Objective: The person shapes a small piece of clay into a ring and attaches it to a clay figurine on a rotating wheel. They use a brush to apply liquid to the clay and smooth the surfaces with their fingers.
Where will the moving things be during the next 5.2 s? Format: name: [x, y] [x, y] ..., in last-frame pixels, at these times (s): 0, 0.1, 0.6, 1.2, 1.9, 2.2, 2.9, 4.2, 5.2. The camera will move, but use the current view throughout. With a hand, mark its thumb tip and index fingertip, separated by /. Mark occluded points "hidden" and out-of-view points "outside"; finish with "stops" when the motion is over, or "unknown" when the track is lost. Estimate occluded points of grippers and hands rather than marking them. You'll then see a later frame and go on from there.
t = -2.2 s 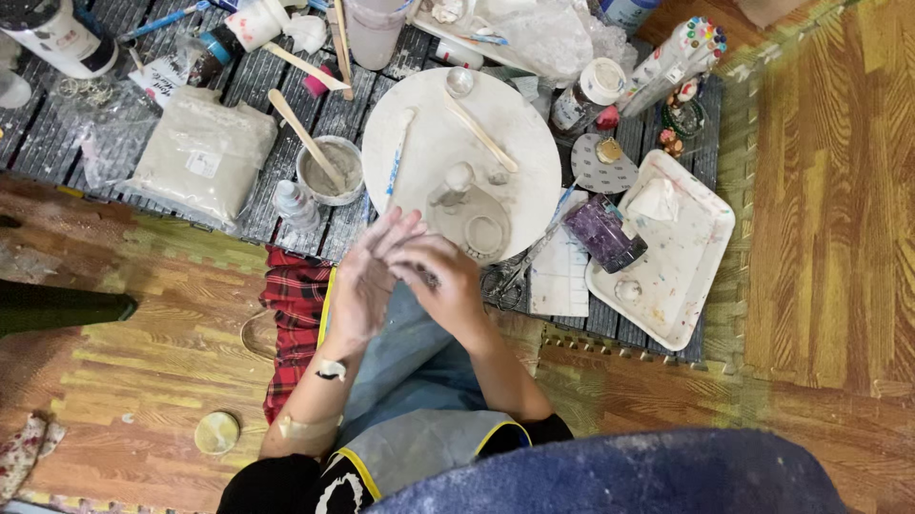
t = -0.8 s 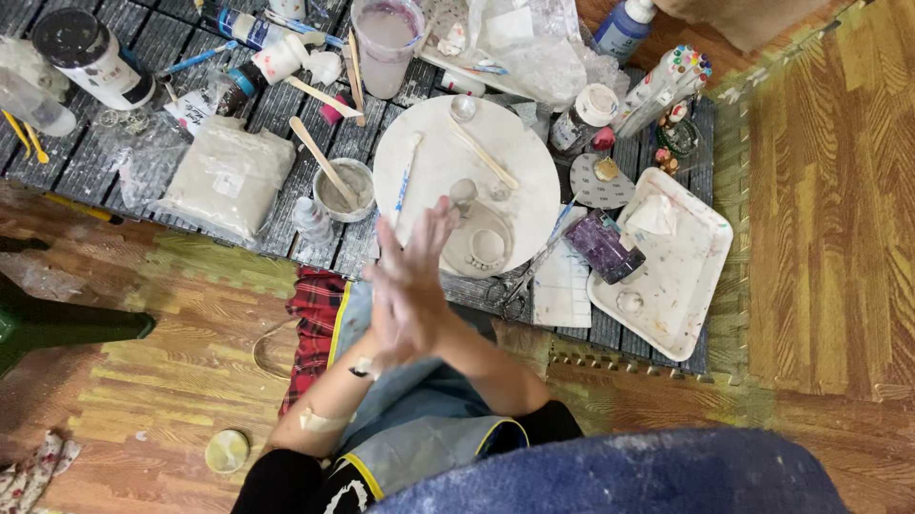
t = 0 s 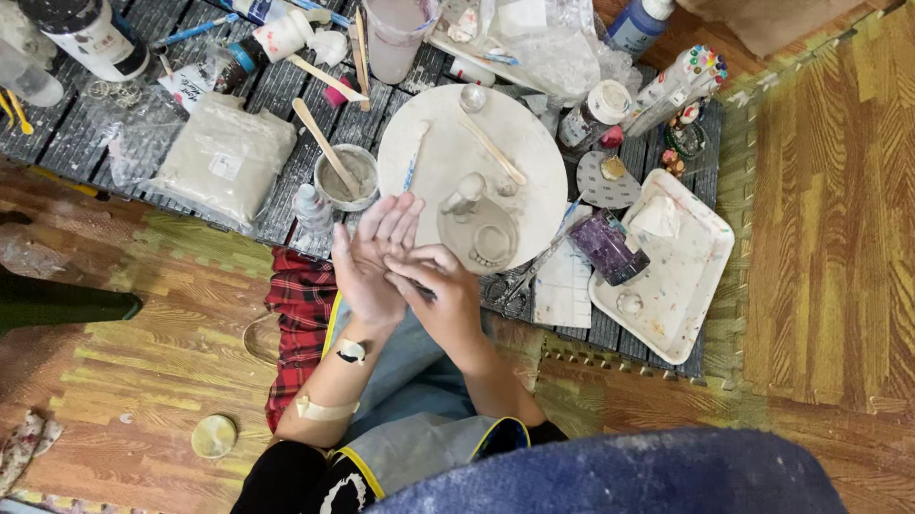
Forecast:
round white pottery wheel: [472, 178] [472, 178] [472, 178] [474, 174] [477, 175] [475, 172] [475, 174] [481, 166] [486, 163]
clay figurine with base and cup: [476, 224] [476, 224] [476, 224] [476, 222] [424, 183] [418, 174] [423, 160] stops
thin blue paintbrush: [558, 226] [558, 226] [558, 226] [558, 226] [558, 226] [558, 226] [558, 226] [511, 171] [490, 165]
small piece of clay: [386, 271] [387, 272] [400, 284] [541, 242] [467, 218] [452, 203] [423, 239] hidden hidden
left hand: [334, 225]/[393, 198] [330, 227]/[387, 202] [344, 226]/[402, 212] [414, 255]/[424, 241] [394, 247]/[389, 214] [396, 247]/[379, 205] [421, 254]/[417, 241] [431, 240]/[439, 229] [434, 244]/[441, 231]
right hand: [390, 278]/[392, 258] [390, 283]/[395, 263] [394, 291]/[411, 270] [541, 240]/[544, 235] [471, 218]/[469, 211] [450, 210]/[451, 193] [428, 244]/[433, 235] [571, 173]/[559, 173] [544, 169]/[537, 168]

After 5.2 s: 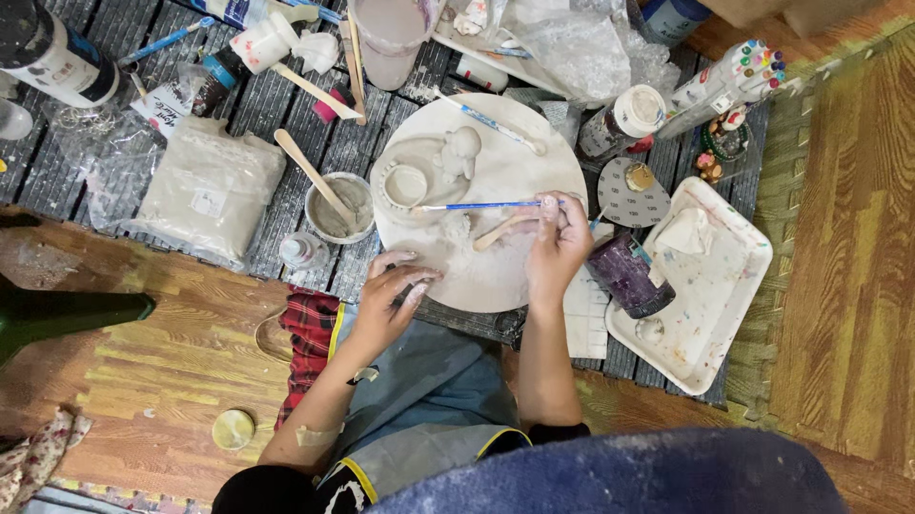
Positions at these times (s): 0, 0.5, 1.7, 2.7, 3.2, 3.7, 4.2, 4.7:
thin blue paintbrush: [483, 206] [452, 244] [393, 50] hidden hidden hidden hidden hidden
small piece of clay: hidden hidden hidden [432, 249] [421, 240] [423, 236] [421, 235] [414, 226]
left hand: [426, 287]/[433, 274] [428, 292]/[433, 278] [435, 310]/[438, 299] [444, 323]/[442, 304] [446, 320]/[437, 316] stops
right hand: [549, 202]/[542, 197] [484, 293]/[479, 288] [446, 121]/[461, 69] [439, 256]/[439, 242] [421, 242]/[427, 230] [431, 240]/[428, 231] [437, 242]/[424, 233] [431, 245]/[415, 224]

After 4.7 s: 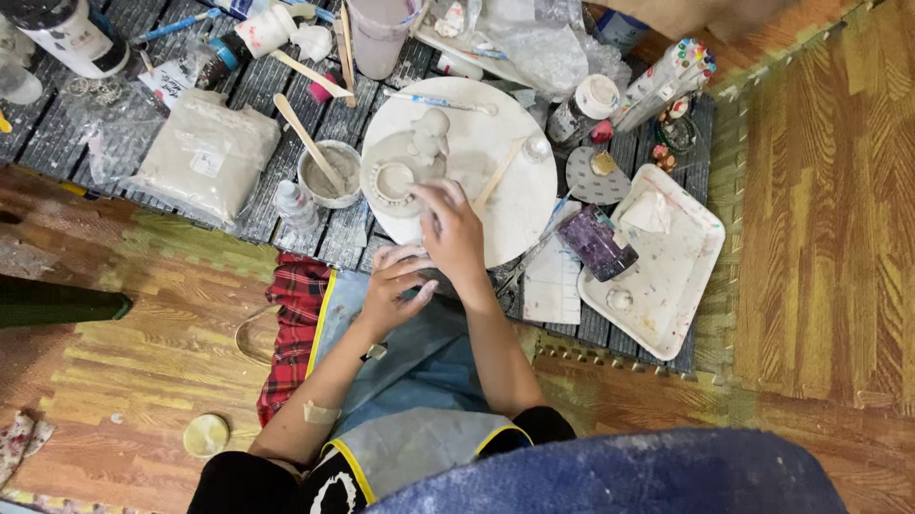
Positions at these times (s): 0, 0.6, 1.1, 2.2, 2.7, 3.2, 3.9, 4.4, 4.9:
clay figurine with base and cup: [406, 166] [406, 166] [406, 166] [406, 166] [406, 166] [406, 166] [406, 166] [406, 166] [396, 149]
gray lump of spare clay: hidden hidden [457, 199] [424, 227] [474, 228] [518, 216] [447, 228] [441, 235] [437, 220]
left hand: [433, 284]/[424, 286] [436, 285]/[427, 284] [436, 286]/[429, 287] [413, 241]/[412, 225] [437, 256]/[428, 239] [483, 255]/[489, 226] [444, 239]/[438, 218] [434, 239]/[431, 228] [393, 221]/[398, 218]
right hand: [426, 210]/[413, 187] [432, 212]/[416, 195] [456, 196]/[445, 183] [423, 232]/[423, 220] [468, 220]/[470, 212] [519, 211]/[524, 191] [455, 231]/[450, 222] [450, 238]/[448, 228] [434, 222]/[437, 215]

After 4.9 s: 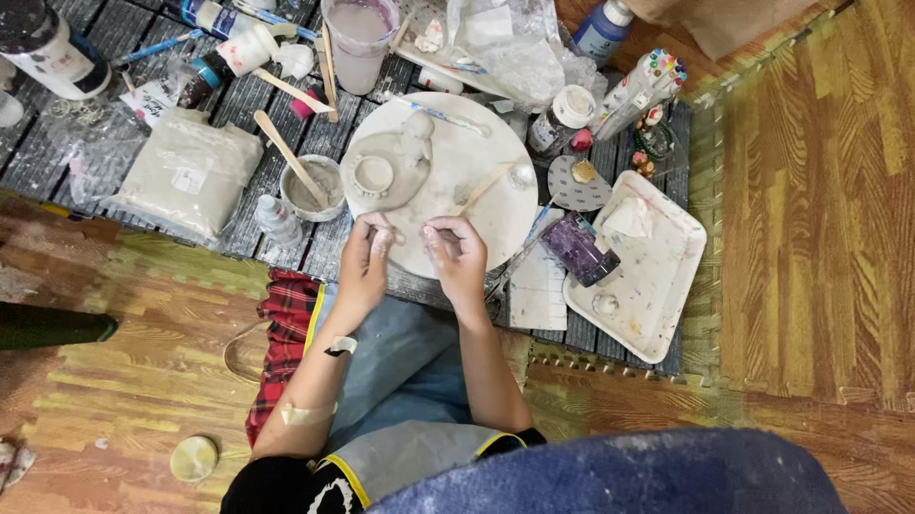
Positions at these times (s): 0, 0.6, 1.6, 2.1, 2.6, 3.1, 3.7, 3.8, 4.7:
clay figurine with base and cup: [392, 163] [384, 180] [384, 180] [384, 180] [384, 180] [401, 207] [404, 194] stops
gray lump of spare clay: [430, 231] [462, 198] [471, 188] stops
left hand: [388, 233]/[392, 230] [388, 259]/[372, 246] [379, 247]/[359, 239] [389, 262]/[364, 253] [382, 254]/[380, 236] [363, 249]/[371, 232] [361, 253]/[360, 245] [357, 248]/[359, 232] [366, 256]/[346, 226]
right hand: [427, 233]/[430, 227] [466, 209]/[461, 192] [388, 244]/[379, 224] [398, 251]/[394, 242] [445, 222]/[450, 217] [491, 192]/[497, 185] [489, 186]/[484, 176] [487, 181]/[484, 171] [484, 188]/[486, 183]

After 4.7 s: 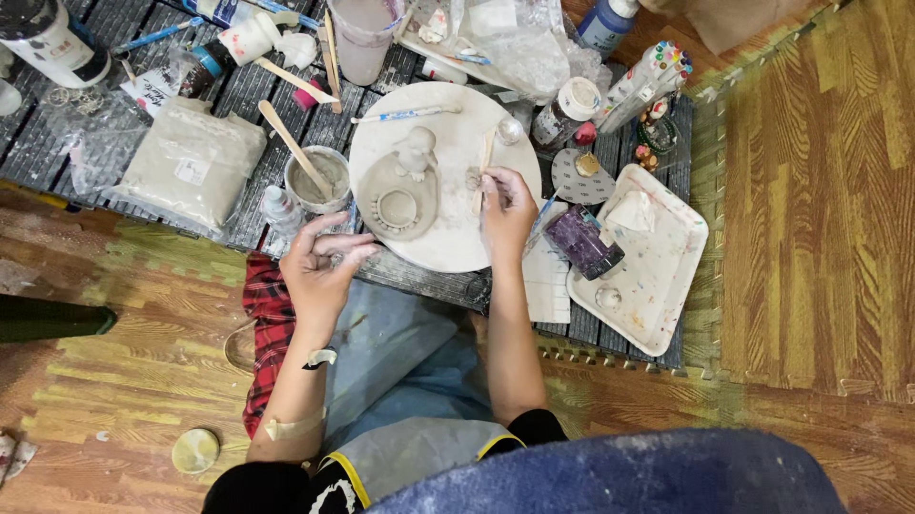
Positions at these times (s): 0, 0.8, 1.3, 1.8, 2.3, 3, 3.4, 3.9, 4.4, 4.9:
left hand: [365, 249]/[344, 218] [357, 239]/[309, 197] [449, 284]/[444, 266] [455, 282]/[455, 258] [450, 285]/[447, 258] [441, 281]/[439, 253] stops
right hand: [485, 180]/[487, 174] [483, 181]/[485, 171] [480, 185]/[479, 174] [479, 188]/[482, 179] [480, 188]/[485, 184] [462, 195]/[469, 183] [468, 189]/[470, 176] [462, 193]/[466, 185] [423, 205]/[418, 182] [430, 210]/[420, 191]

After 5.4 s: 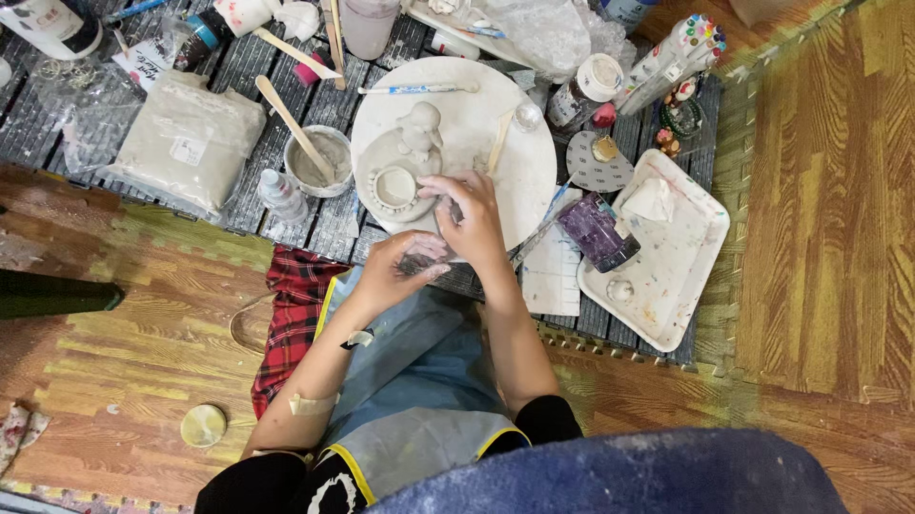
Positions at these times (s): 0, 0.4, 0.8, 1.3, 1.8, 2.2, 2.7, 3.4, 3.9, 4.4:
left hand: [442, 270]/[440, 245] [442, 269]/[439, 245] [442, 271]/[439, 247] [443, 271]/[439, 249] [440, 271]/[439, 248] [440, 270]/[438, 248] [439, 270]/[437, 246] [439, 271]/[436, 247] [374, 242]/[347, 195] [365, 245]/[358, 202]
right hand: [443, 200]/[426, 177] [442, 200]/[426, 178] [434, 202]/[429, 181] [426, 201]/[426, 177] [425, 198]/[426, 175] [423, 199]/[424, 172] [441, 207]/[427, 197] [443, 204]/[425, 188] [393, 245]/[380, 229] [382, 237]/[389, 226]

